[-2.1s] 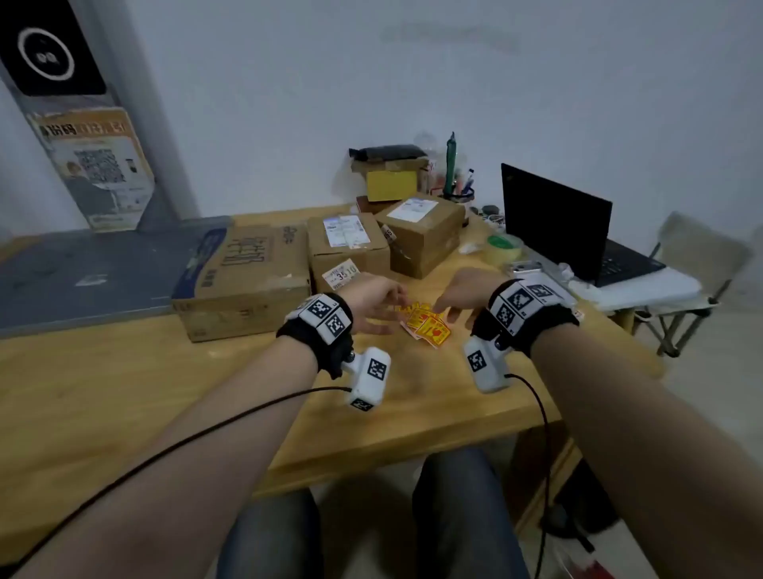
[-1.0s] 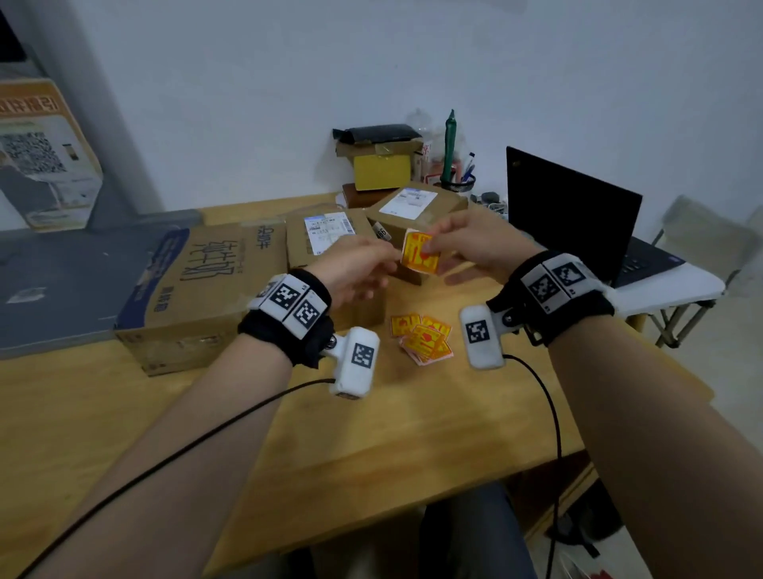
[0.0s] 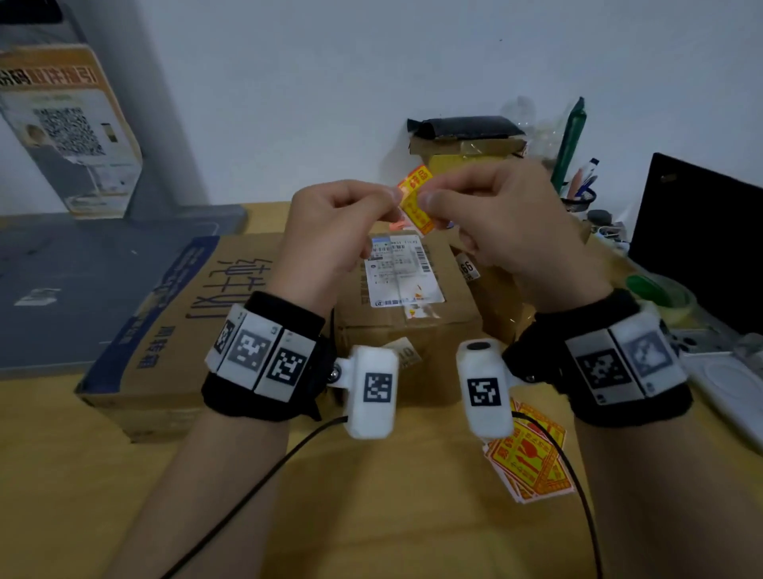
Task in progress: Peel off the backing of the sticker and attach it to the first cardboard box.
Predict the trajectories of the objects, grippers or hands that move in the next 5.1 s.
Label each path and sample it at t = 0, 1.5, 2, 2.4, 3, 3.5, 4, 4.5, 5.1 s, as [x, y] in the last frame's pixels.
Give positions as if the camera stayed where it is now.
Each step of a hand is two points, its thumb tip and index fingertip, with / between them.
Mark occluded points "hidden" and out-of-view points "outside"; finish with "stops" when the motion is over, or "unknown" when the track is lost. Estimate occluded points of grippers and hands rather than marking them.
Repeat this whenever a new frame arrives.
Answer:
yellow and red fragile sticker: [417, 199] [416, 198] [441, 156] [492, 144] [446, 185] [420, 216] [409, 227] [410, 275] [420, 285]
white sticker backing paper: hidden hidden [403, 165] [416, 194] hidden hidden hidden hidden [486, 378]
left hand: [392, 188]/[398, 201] [401, 178]/[415, 182] [377, 172]/[384, 185] [402, 192]/[411, 201] [428, 185]/[440, 166] [403, 189]/[411, 185] [384, 189]/[387, 207] [404, 240]/[395, 259] [410, 264]/[403, 274]
right hand: [429, 196]/[422, 199] [426, 174]/[418, 184] [465, 153]/[457, 168] [505, 137]/[494, 154] [456, 173]/[458, 201] [426, 164]/[430, 199] [420, 222]/[435, 248] [415, 259]/[429, 277] [429, 269]/[456, 296]

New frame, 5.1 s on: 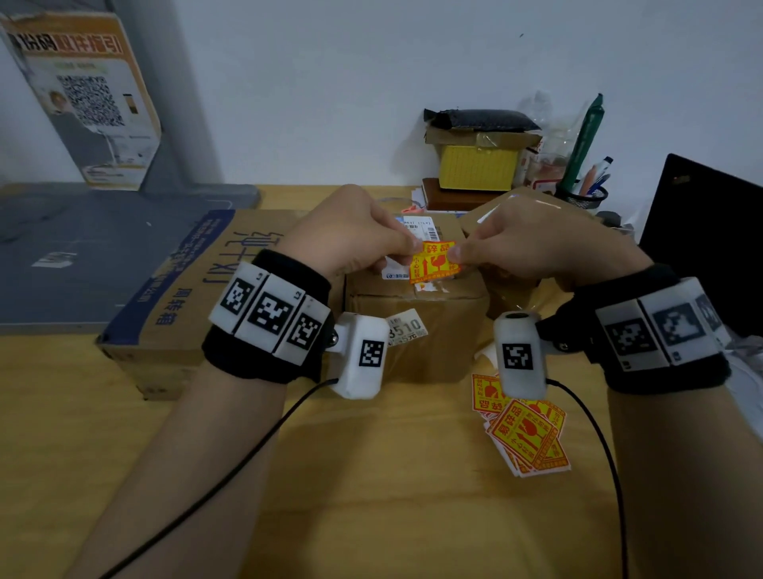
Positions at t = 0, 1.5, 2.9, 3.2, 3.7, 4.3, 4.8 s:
yellow and red fragile sticker: [434, 261] [426, 270] [420, 272] [416, 273] [421, 280] stops
left hand: [425, 240]/[418, 249] [416, 259]/[405, 260] [411, 252]/[398, 247] [394, 259]/[401, 246] [390, 265]/[397, 250] [388, 249]/[393, 239] [388, 252]/[395, 245]
right hand: [444, 247]/[468, 275] [430, 261]/[457, 279] [432, 276]/[430, 273] [430, 281]/[418, 285] [400, 296]/[394, 304] [405, 274]/[398, 301] [400, 272]/[389, 291]

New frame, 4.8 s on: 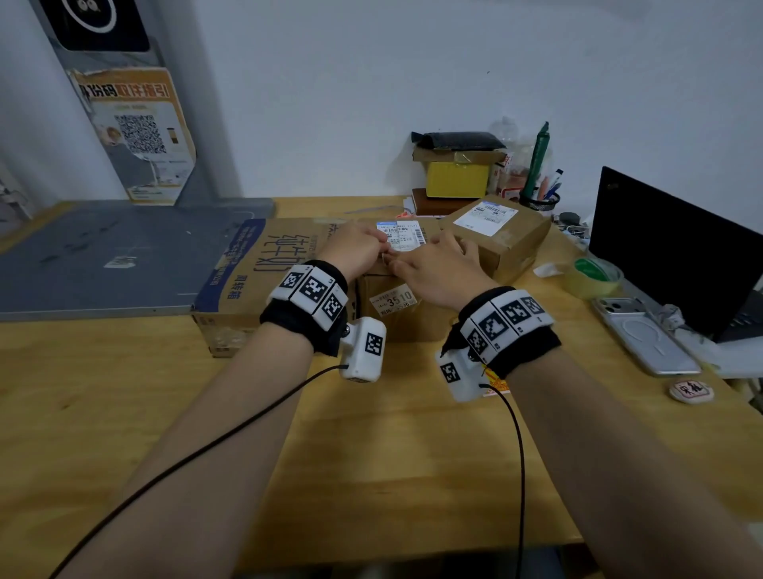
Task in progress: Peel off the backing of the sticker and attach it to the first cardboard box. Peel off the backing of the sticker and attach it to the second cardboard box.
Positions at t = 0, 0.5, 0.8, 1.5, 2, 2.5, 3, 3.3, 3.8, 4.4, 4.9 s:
yellow and red fragile sticker: [409, 260] [409, 260] [409, 260] [409, 260] [409, 260] [409, 260] [402, 236] [396, 212] [397, 208] stops
small cardboard box labeled 3510: [402, 277] [402, 277] [402, 277] [402, 277] [402, 277] [403, 278] [398, 253] [390, 230] [391, 211] stops
small cardboard box labeled 9466: [496, 238] [496, 238] [496, 238] [496, 238] [496, 238] [496, 238] [496, 238] [496, 238] [496, 238] [499, 244] [499, 208]
left hand: [387, 245]/[391, 240] [390, 247]/[394, 240] [391, 245]/[393, 238] [392, 240]/[397, 238] [394, 238]/[395, 236] [395, 241]/[398, 242] [361, 207]/[350, 240] [358, 191]/[359, 222] [420, 190]/[428, 206] [476, 233]/[465, 226] [462, 205]/[451, 217]
right hand: [396, 257]/[388, 273] [409, 255]/[397, 270] [414, 261]/[404, 281] [424, 255]/[423, 280] [436, 264]/[433, 284] [426, 282]/[420, 270] [420, 247]/[413, 242] [402, 225]/[401, 235] [483, 211]/[472, 202] [515, 250]/[515, 255] [530, 221]/[538, 221]

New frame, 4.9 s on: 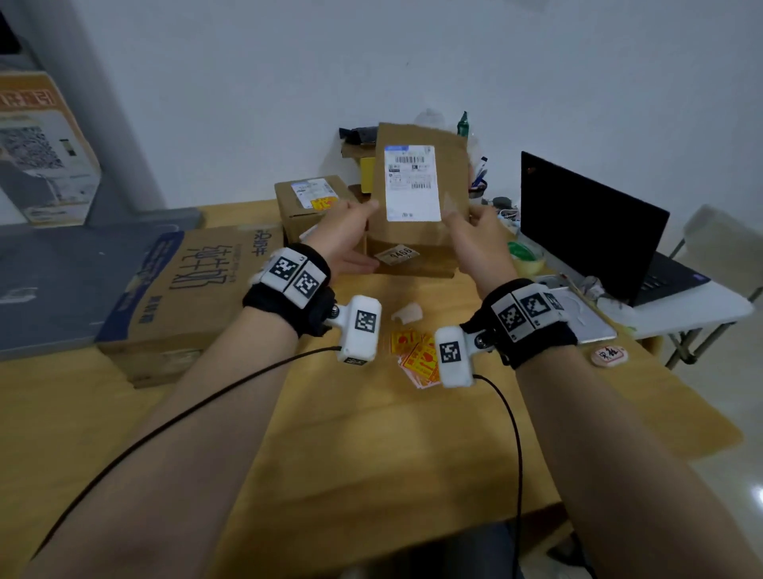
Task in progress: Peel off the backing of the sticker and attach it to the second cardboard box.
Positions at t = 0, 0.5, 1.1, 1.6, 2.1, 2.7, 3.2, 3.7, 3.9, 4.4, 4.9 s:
yellow and red fragile sticker: [422, 362] [422, 362] [422, 362] [425, 358] [420, 329] [376, 269] [379, 266] [373, 271] [373, 272] [367, 270] [353, 274]
small cardboard box labeled 9466: [417, 201] [334, 298] [338, 304] stops
left hand: [379, 201]/[372, 213] [295, 295]/[288, 298] [360, 274]/[371, 276] [375, 276]/[386, 279] [365, 276]/[378, 276] [341, 264]/[354, 272] [343, 262]/[353, 268] [335, 260]/[348, 269] [337, 261]/[349, 272] [339, 262]/[344, 274] [343, 262]/[341, 280]
right hand: [448, 210]/[458, 210] [361, 278]/[370, 276] [412, 355]/[439, 359] [423, 375]/[441, 354] [423, 336]/[440, 341] [377, 275]/[370, 282] [372, 270]/[370, 275] [367, 277]/[360, 281] [366, 276]/[359, 281] [361, 271]/[350, 282] [355, 269]/[372, 259]

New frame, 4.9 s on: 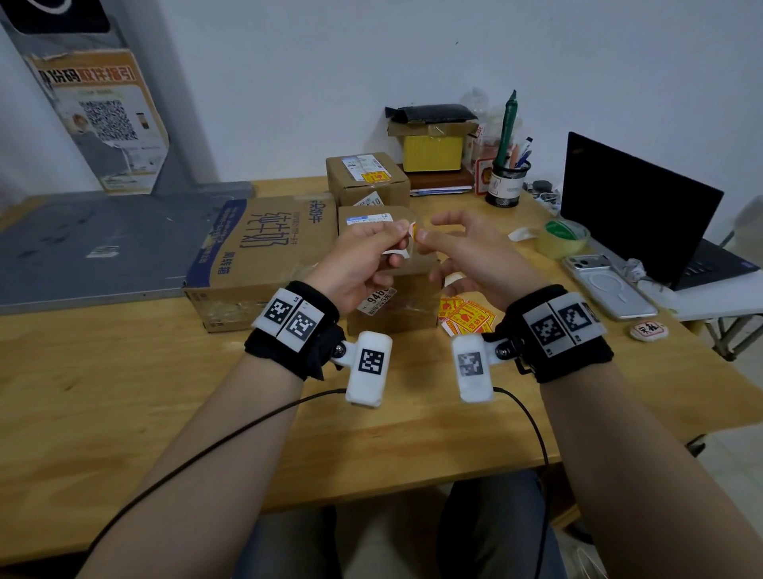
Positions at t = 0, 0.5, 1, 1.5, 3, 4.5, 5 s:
yellow and red fragile sticker: [411, 236] [404, 244] [404, 231] [404, 218] [462, 214] [396, 238] [396, 248]
white sticker backing paper: hidden hidden [393, 239] [381, 221] [465, 282] stops
left hand: [405, 223]/[404, 239] [398, 229]/[404, 241] [384, 228]/[386, 244] [361, 226]/[362, 237] [446, 224]/[456, 210] [386, 234]/[381, 239] [383, 243]/[375, 251]
right hand: [415, 230]/[428, 224] [406, 219]/[408, 243] [414, 226]/[414, 239] [416, 215]/[416, 226] [466, 206]/[459, 217] [399, 227]/[408, 243] [402, 238]/[414, 252]

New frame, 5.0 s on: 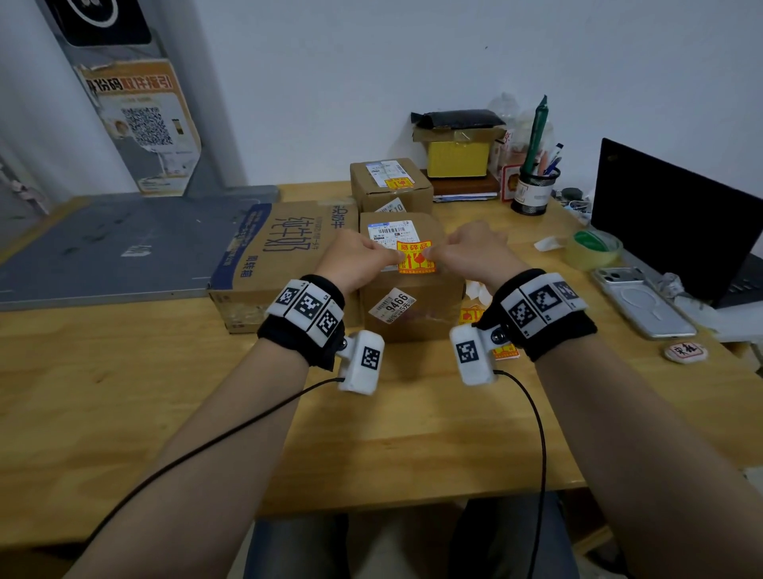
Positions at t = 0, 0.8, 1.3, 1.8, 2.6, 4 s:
yellow and red fragile sticker: [416, 257] [413, 264] [413, 265] [412, 265] [412, 264] [402, 268]
left hand: [403, 251]/[395, 259] [402, 261]/[389, 263] [404, 263]/[389, 263] [402, 264]/[388, 265] [401, 263]/[391, 266] [385, 267]/[387, 249]
right hand: [423, 246]/[435, 261] [415, 254]/[438, 257] [416, 256]/[434, 262] [415, 258]/[429, 270] [408, 268]/[432, 266] [403, 254]/[407, 286]

